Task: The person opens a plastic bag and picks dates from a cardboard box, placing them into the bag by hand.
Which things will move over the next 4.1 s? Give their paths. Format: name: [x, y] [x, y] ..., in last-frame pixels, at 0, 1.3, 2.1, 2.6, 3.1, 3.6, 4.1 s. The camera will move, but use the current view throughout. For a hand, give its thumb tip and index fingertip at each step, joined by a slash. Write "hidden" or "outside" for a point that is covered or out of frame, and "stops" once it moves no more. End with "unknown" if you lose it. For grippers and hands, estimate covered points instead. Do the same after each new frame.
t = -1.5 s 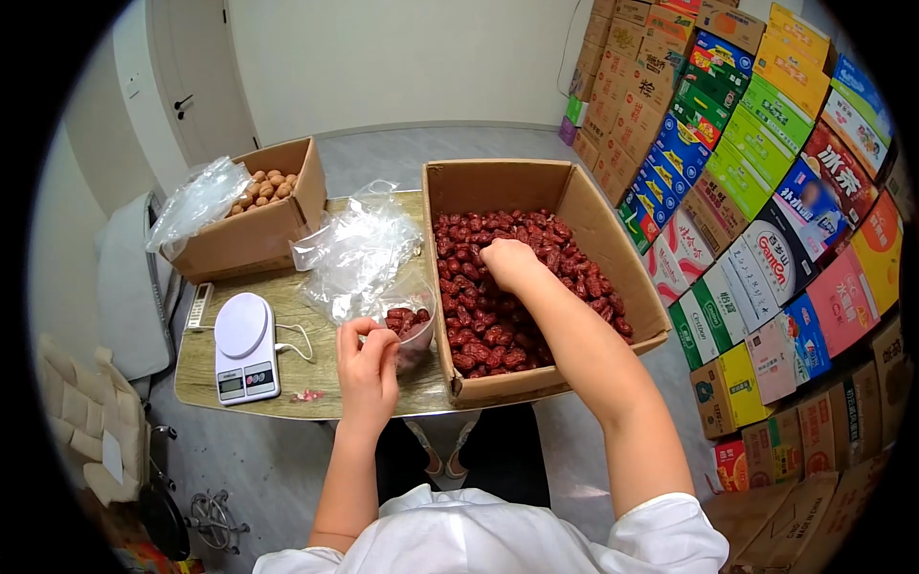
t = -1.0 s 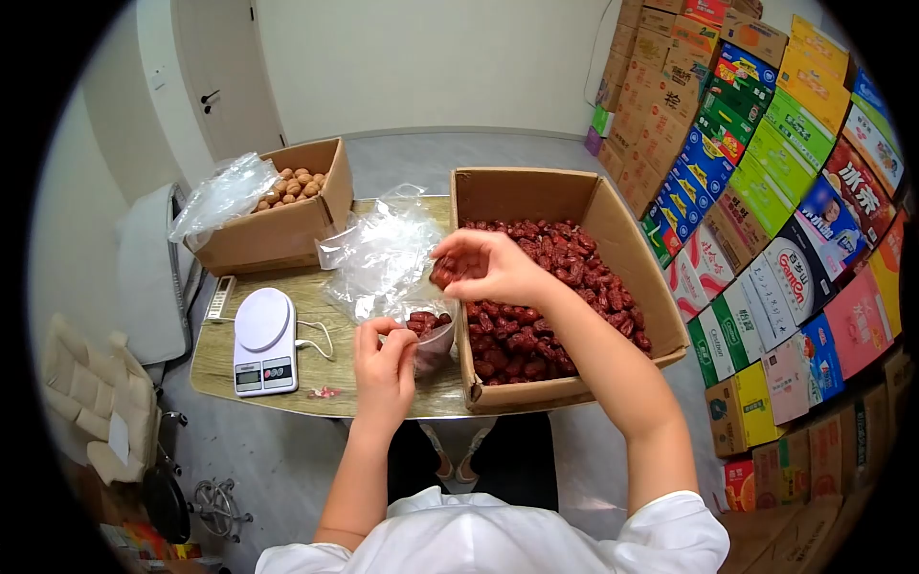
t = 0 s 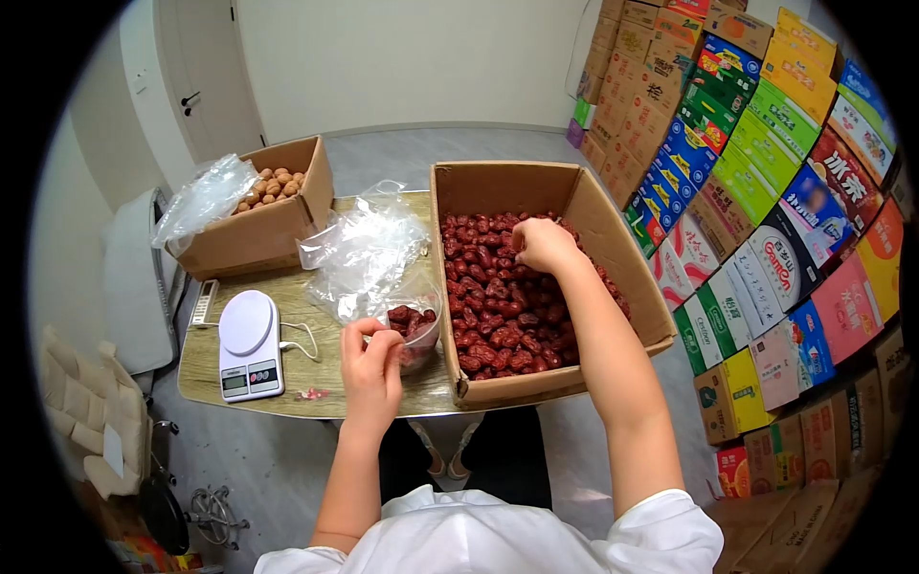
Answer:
right hand: [526, 254]/[519, 248] [442, 273]/[425, 248] [447, 259]/[439, 248] [507, 299]/[488, 282] [516, 316]/[489, 292] [515, 313]/[505, 299] [512, 310]/[498, 287]

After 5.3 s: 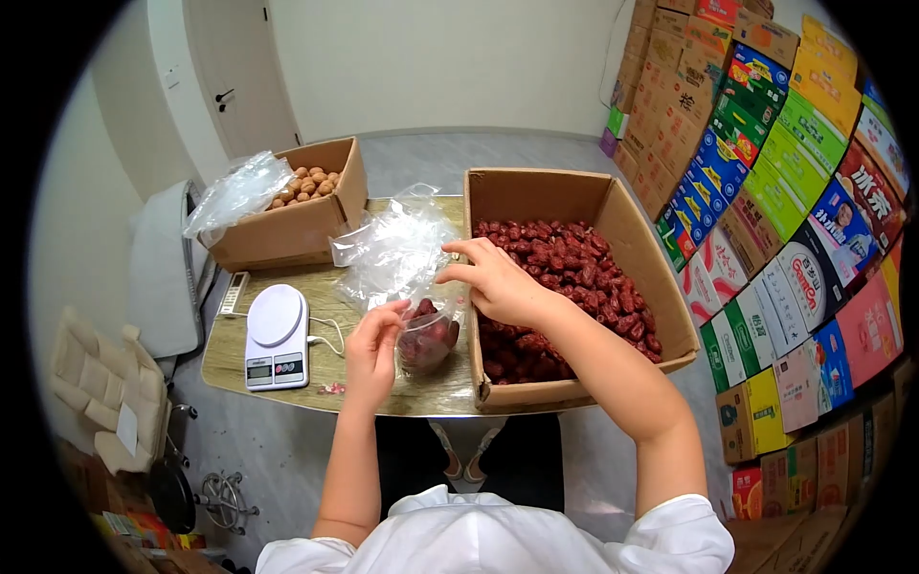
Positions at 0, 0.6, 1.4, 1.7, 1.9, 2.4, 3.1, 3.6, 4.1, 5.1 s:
clear zip bag filled with red dates: [428, 334] [412, 335] [400, 351] [400, 348] [394, 349] [390, 342] [415, 344] [417, 339] [418, 332] [409, 324]
left hand: [393, 326]/[399, 324] [380, 320]/[395, 305] [342, 322]/[371, 317] [343, 323]/[372, 321] [338, 327]/[367, 323] [330, 332]/[318, 316] [405, 309]/[401, 310] [398, 311]/[391, 310] [364, 327]/[359, 326] [381, 315]/[397, 312]
right hand: [467, 289]/[447, 279] [439, 284]/[442, 282] [422, 299]/[424, 296] [424, 292]/[427, 294] [424, 293]/[428, 297] [406, 306]/[406, 303] [416, 303]/[417, 297] [422, 293]/[424, 287] [431, 275]/[434, 273] [426, 269]/[429, 276]

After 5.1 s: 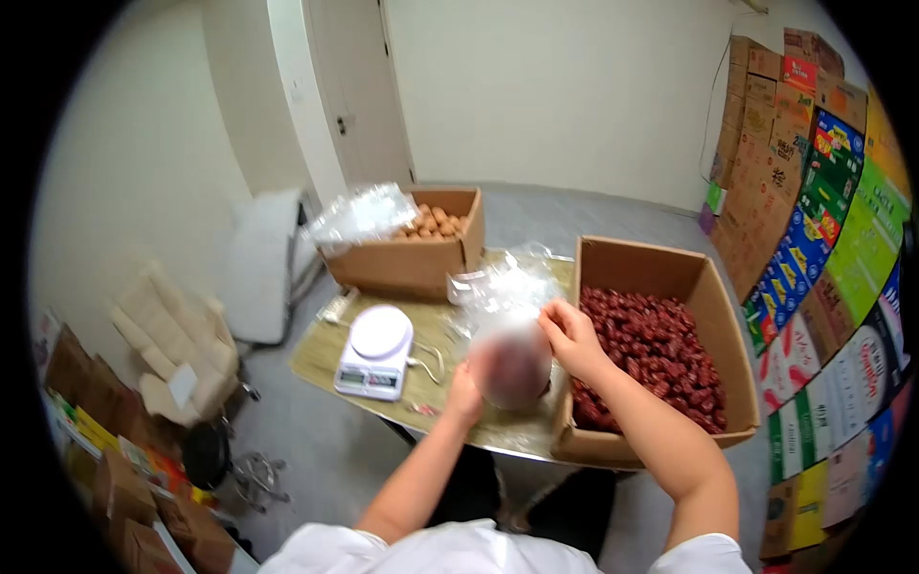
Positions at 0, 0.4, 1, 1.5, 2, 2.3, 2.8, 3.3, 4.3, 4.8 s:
clear zip bag filled with red dates: [511, 364] [449, 341] [433, 299] [432, 296] [432, 296] [432, 296] [434, 297] [390, 293] stops
white digital kitchen scale: [376, 352] [376, 352] [376, 352] [371, 352] [340, 348] [330, 345] stops
clear plastic zip bag: hidden [468, 366] [468, 366] [468, 366] [468, 366] [468, 366] [468, 366] [468, 366] [487, 375] [497, 370]
left hand: [487, 352]/[501, 353] [412, 327]/[430, 320] [416, 273]/[424, 275] [411, 352]/[406, 323] [372, 356]/[375, 327] [361, 352]/[364, 323] [412, 279]/[415, 281] [366, 268]/[369, 269] [492, 415]/[490, 406] [507, 356]/[500, 362]
right hand: [539, 319]/[539, 325] [540, 312]/[545, 315] [538, 321]/[549, 322] [531, 328]/[542, 328] [533, 328]/[543, 328] [533, 330]/[545, 330] [532, 330]/[545, 330] [531, 333]/[544, 332] [530, 342]/[542, 336] [526, 350]/[519, 340]

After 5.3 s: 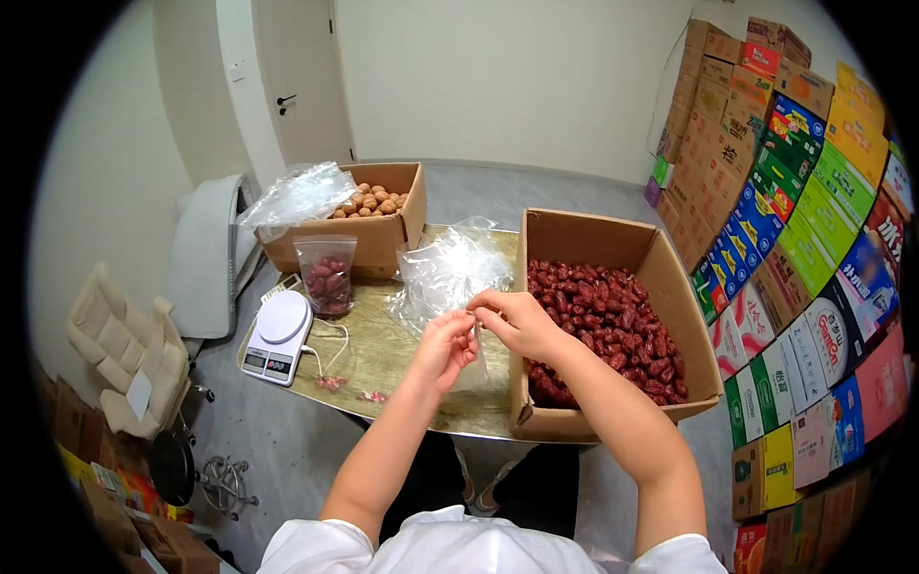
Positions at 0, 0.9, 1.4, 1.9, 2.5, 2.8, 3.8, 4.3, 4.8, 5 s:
clear plastic zip bag: [471, 349] [486, 333] [502, 342] [510, 341] [520, 351] [510, 347] [511, 349] [517, 348] stops
left hand: [470, 315]/[469, 319] [497, 364]/[494, 354] [497, 356]/[497, 341] [496, 372]/[501, 358] [504, 370]/[511, 357] [491, 370]/[498, 358] [497, 370]/[502, 364] stops
right hand: [480, 314]/[473, 306] [495, 307]/[497, 310] [511, 319]/[516, 315] [569, 348]/[560, 340] [552, 360]/[537, 360] [559, 341]/[540, 334] [554, 314]/[551, 300] [588, 382]/[571, 366] [578, 391]/[561, 378] [582, 390]/[563, 379]

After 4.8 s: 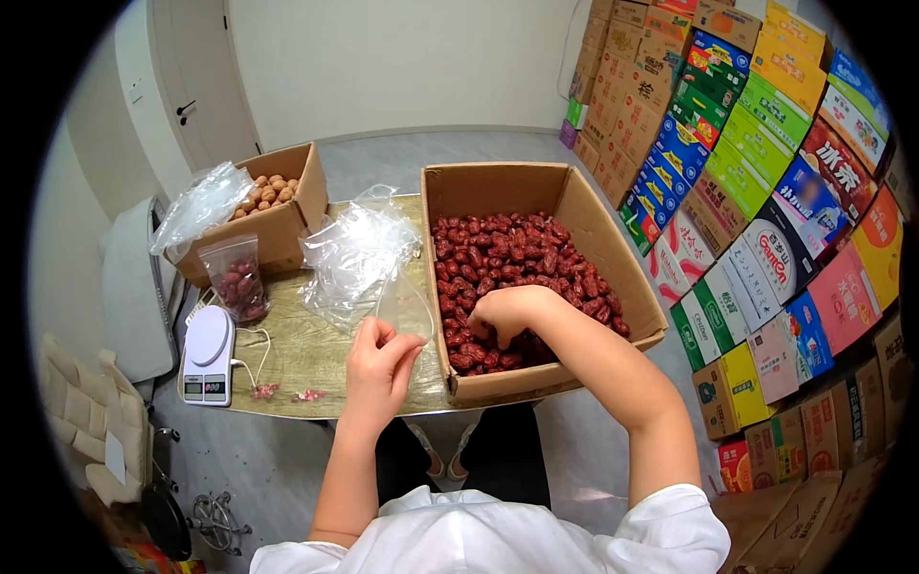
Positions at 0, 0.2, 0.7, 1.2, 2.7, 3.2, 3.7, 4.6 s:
handful of red dates: [481, 330] [482, 332] [480, 267] [403, 303] hidden hidden hidden hidden
left hand: [413, 350]/[416, 343] [414, 349]/[417, 342] [411, 344]/[414, 337] [413, 343]/[413, 336] [414, 346]/[417, 338] [416, 346]/[419, 339] [416, 348]/[419, 341] [432, 343]/[431, 338]
right hand: [510, 348]/[489, 337] [514, 346]/[491, 338] [480, 280]/[468, 267] [414, 314]/[397, 301] [474, 366]/[476, 343] [482, 362]/[477, 339] [488, 351]/[471, 334] [429, 306]/[421, 284]

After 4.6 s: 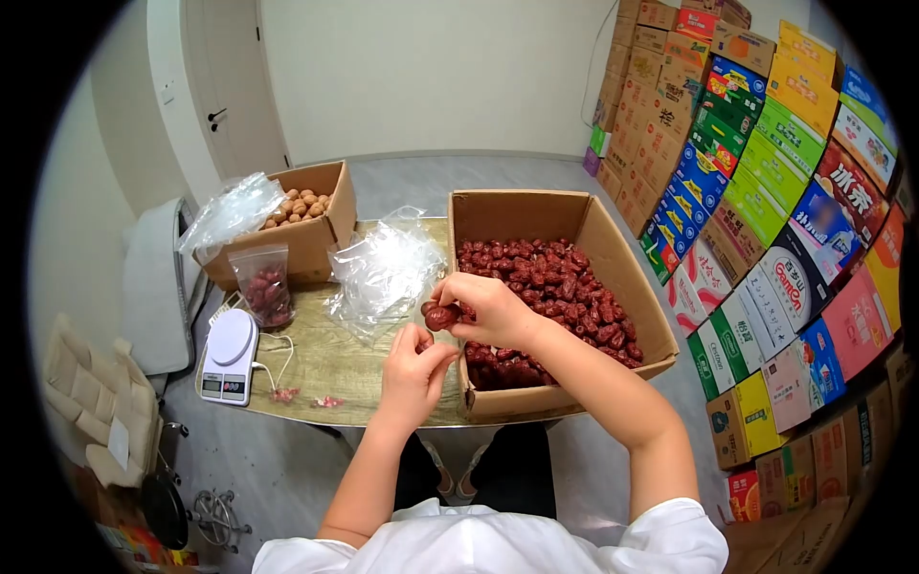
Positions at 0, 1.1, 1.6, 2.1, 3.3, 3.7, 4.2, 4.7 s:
clear plastic zip bag: [438, 352] [422, 344] [427, 343] hidden [438, 337] [437, 330] [434, 335] [436, 338]
handful of red dates: hidden hidden hidden [480, 365] [455, 301] hidden hidden hidden
left hand: [452, 358]/[452, 353] [425, 362]/[428, 356] [432, 363]/[434, 354] unknown
right hand: [452, 323]/[446, 302] [490, 369]/[470, 347] [493, 381]/[466, 356] [499, 383]/[489, 375] [449, 313]/[448, 297] [458, 302]/[452, 284] [538, 316]/[538, 297] [548, 324]/[537, 316]

